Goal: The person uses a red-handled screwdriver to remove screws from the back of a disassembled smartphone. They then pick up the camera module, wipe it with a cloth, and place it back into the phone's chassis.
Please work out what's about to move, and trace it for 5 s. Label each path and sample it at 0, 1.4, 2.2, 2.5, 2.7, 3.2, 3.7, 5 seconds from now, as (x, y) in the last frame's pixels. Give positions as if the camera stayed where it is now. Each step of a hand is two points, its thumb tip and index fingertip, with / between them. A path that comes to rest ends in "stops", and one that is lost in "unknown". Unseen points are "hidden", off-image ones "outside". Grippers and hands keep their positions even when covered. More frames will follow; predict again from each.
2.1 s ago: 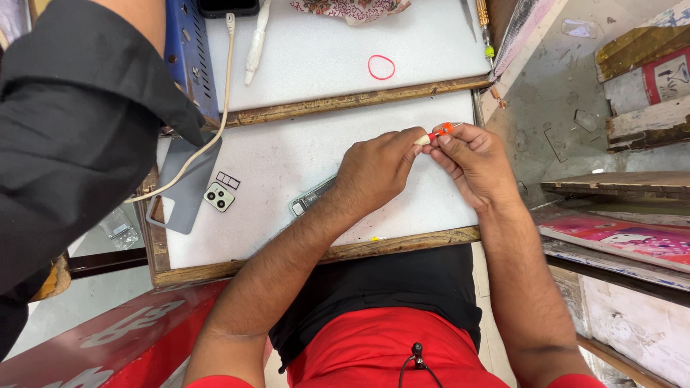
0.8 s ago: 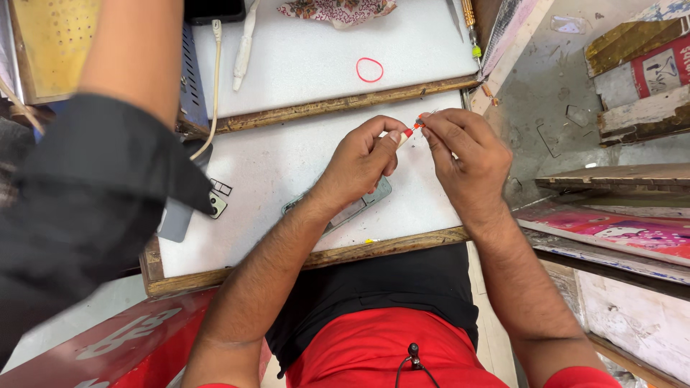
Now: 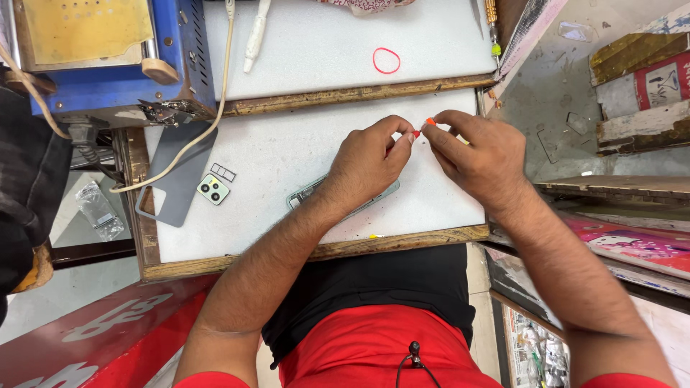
red-handled screwdriver: (405, 137) (419, 135) (415, 138) (422, 133) (418, 135) (418, 135) (420, 140) (409, 138)
left hand: (408, 141)/(408, 139) (424, 146)/(417, 126) (424, 146)/(418, 126) (425, 148)/(422, 123) (423, 145)/(418, 125) (422, 143)/(422, 134) (422, 146)/(422, 139) (415, 144)/(408, 130)
right hand: (431, 136)/(426, 127) (436, 128)/(434, 129) (439, 129)/(435, 126) (438, 126)/(437, 129) (438, 127)/(437, 129) (451, 133)/(457, 124) (442, 132)/(443, 125) (439, 137)/(448, 124)

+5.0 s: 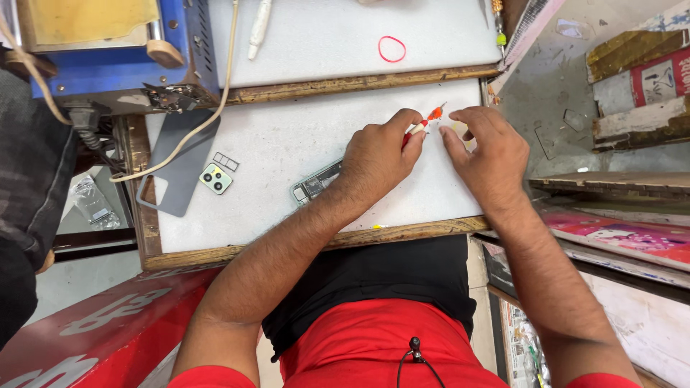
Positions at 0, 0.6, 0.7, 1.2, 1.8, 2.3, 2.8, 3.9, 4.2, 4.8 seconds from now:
red-handled screwdriver: (414, 130) (415, 139) (417, 138) (424, 142) (406, 136) (401, 119) (400, 114) (397, 107) (417, 123) (361, 106)
left hand: (420, 137)/(413, 123) (421, 142)/(416, 140) (421, 142)/(418, 141) (422, 138)/(429, 142) (416, 137)/(412, 137) (412, 123)/(404, 109) (413, 122)/(402, 102) (406, 111)/(405, 97) (422, 131)/(419, 114) (369, 117)/(365, 97)
right hand: (444, 131)/(454, 117) (442, 132)/(441, 126) (448, 133)/(441, 128) (462, 127)/(459, 130) (434, 132)/(432, 123) (423, 107)/(427, 104) (419, 103)/(422, 94) (478, 102)/(469, 99) (449, 132)/(459, 116) (454, 119)/(456, 116)

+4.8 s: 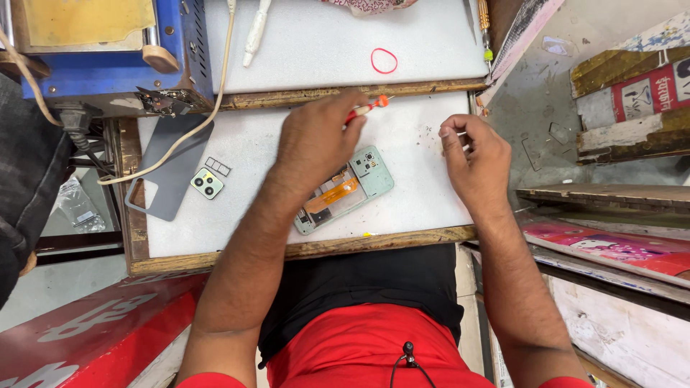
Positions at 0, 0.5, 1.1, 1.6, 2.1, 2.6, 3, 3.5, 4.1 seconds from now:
red-handled screwdriver: (356, 113) (327, 141) (322, 154) (324, 152) (323, 152) (323, 151) (324, 151) (317, 154) (317, 154)
left hand: (363, 123)/(360, 104) (318, 157)/(326, 140) (313, 167)/(320, 154) (317, 166)/(322, 155) (318, 169)/(322, 155) (319, 168)/(322, 155) (319, 167)/(320, 155) (234, 63)/(228, 65) (166, 33)/(167, 7)
right hand: (445, 128)/(448, 126) (454, 124)/(446, 112) (439, 121)/(429, 115) (440, 130)/(433, 123) (422, 149)/(427, 124) (412, 145)/(420, 131) (418, 137)/(422, 131) (440, 126)/(440, 124) (453, 121)/(450, 119)

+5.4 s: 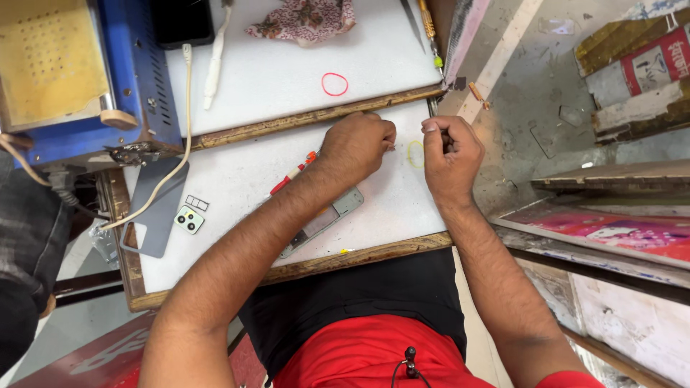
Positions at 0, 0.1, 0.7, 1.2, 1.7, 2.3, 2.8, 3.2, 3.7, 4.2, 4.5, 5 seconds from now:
red-handled screwdriver: (292, 175) (292, 175) (292, 175) (292, 175) (292, 175) (292, 175) (292, 175) (292, 175) (292, 175) (292, 175) (288, 168) (276, 165)
opened mint-green smartphone: (325, 219) (325, 219) (325, 219) (325, 219) (325, 219) (325, 219) (325, 219) (325, 219) (325, 219) (309, 215) stops
bunch of tiny screws: hidden hidden hidden (368, 144) (366, 97) (363, 33) hidden hidden hidden hidden hidden hidden
left hand: (393, 148)/(386, 148) (393, 148)/(387, 147) (396, 148)/(402, 142) (365, 149)/(367, 136) (322, 153)/(325, 144) (364, 43)/(364, 28) outside outside (270, 249)/(244, 206) (280, 239)/(257, 204) (280, 183)/(267, 171) (205, 234)/(172, 219)
right hand: (431, 124)/(428, 127) (430, 125)/(428, 127) (431, 124)/(426, 126) (429, 125)/(424, 127) (378, 150)/(377, 146) (378, 151)/(376, 145) (383, 147)/(381, 144) (383, 146)/(381, 142) (379, 151)/(377, 153) (347, 203)/(337, 191) (354, 196)/(347, 186) (364, 190)/(355, 181)

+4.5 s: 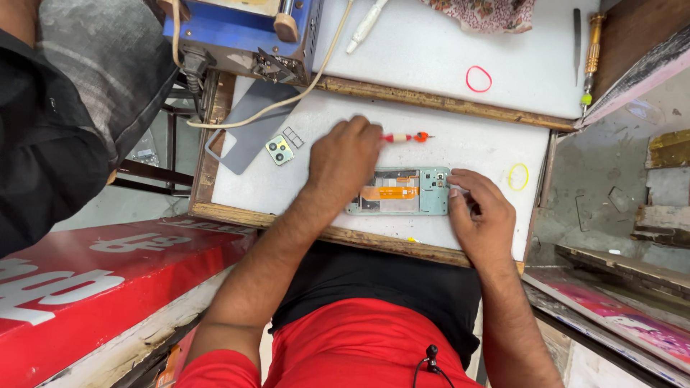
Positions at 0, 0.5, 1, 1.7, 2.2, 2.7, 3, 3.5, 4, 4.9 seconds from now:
square camera module cover: (279, 151) (278, 153) (350, 186) (454, 189) (454, 184) (466, 184) (454, 204) (399, 223) (426, 268) (416, 231)
left hand: (384, 148)/(377, 131) (291, 166)/(269, 137) (347, 182)/(353, 167) (441, 145)/(433, 143) outside unknown
right hand: (454, 191)/(453, 178) (465, 189)/(460, 177) (464, 192)/(460, 181) (465, 189)/(465, 179) (465, 190)/(466, 182) (477, 186)/(477, 172) (465, 203)/(466, 193) (411, 226)/(410, 213) (440, 265)/(458, 227) (442, 239)/(440, 221)

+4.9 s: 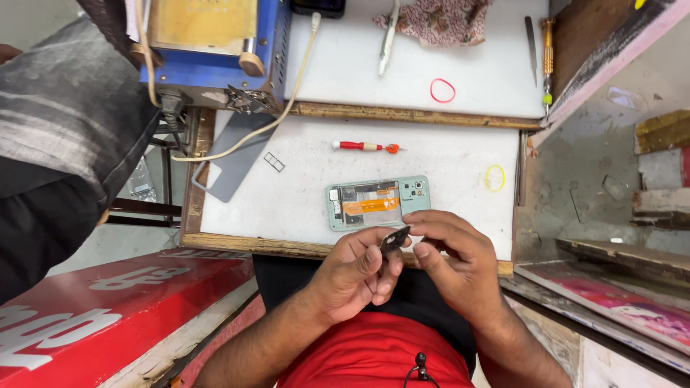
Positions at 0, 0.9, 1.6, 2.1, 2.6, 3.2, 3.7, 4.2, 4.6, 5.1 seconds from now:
square camera module cover: (395, 239) (399, 251) (412, 243) (420, 238) (406, 238) (418, 249) (417, 245) (415, 241) (410, 236) (357, 203)
left hand: (371, 251)/(403, 245) (392, 274)/(390, 231) (406, 254)/(384, 251) (372, 245)/(362, 238) (408, 256)/(413, 214) (406, 266)/(413, 224) (400, 380)/(422, 370) (407, 250)/(406, 218) (403, 247)/(400, 219) (361, 218)/(353, 191)
right hand: (419, 245)/(415, 227) (468, 222)/(462, 227) (407, 256)/(406, 248) (431, 237)/(426, 225) (440, 232)/(427, 219) (443, 234)/(436, 248) (483, 245)/(469, 246) (430, 245)/(431, 241) (434, 243)/(438, 236) (483, 122)/(482, 102)

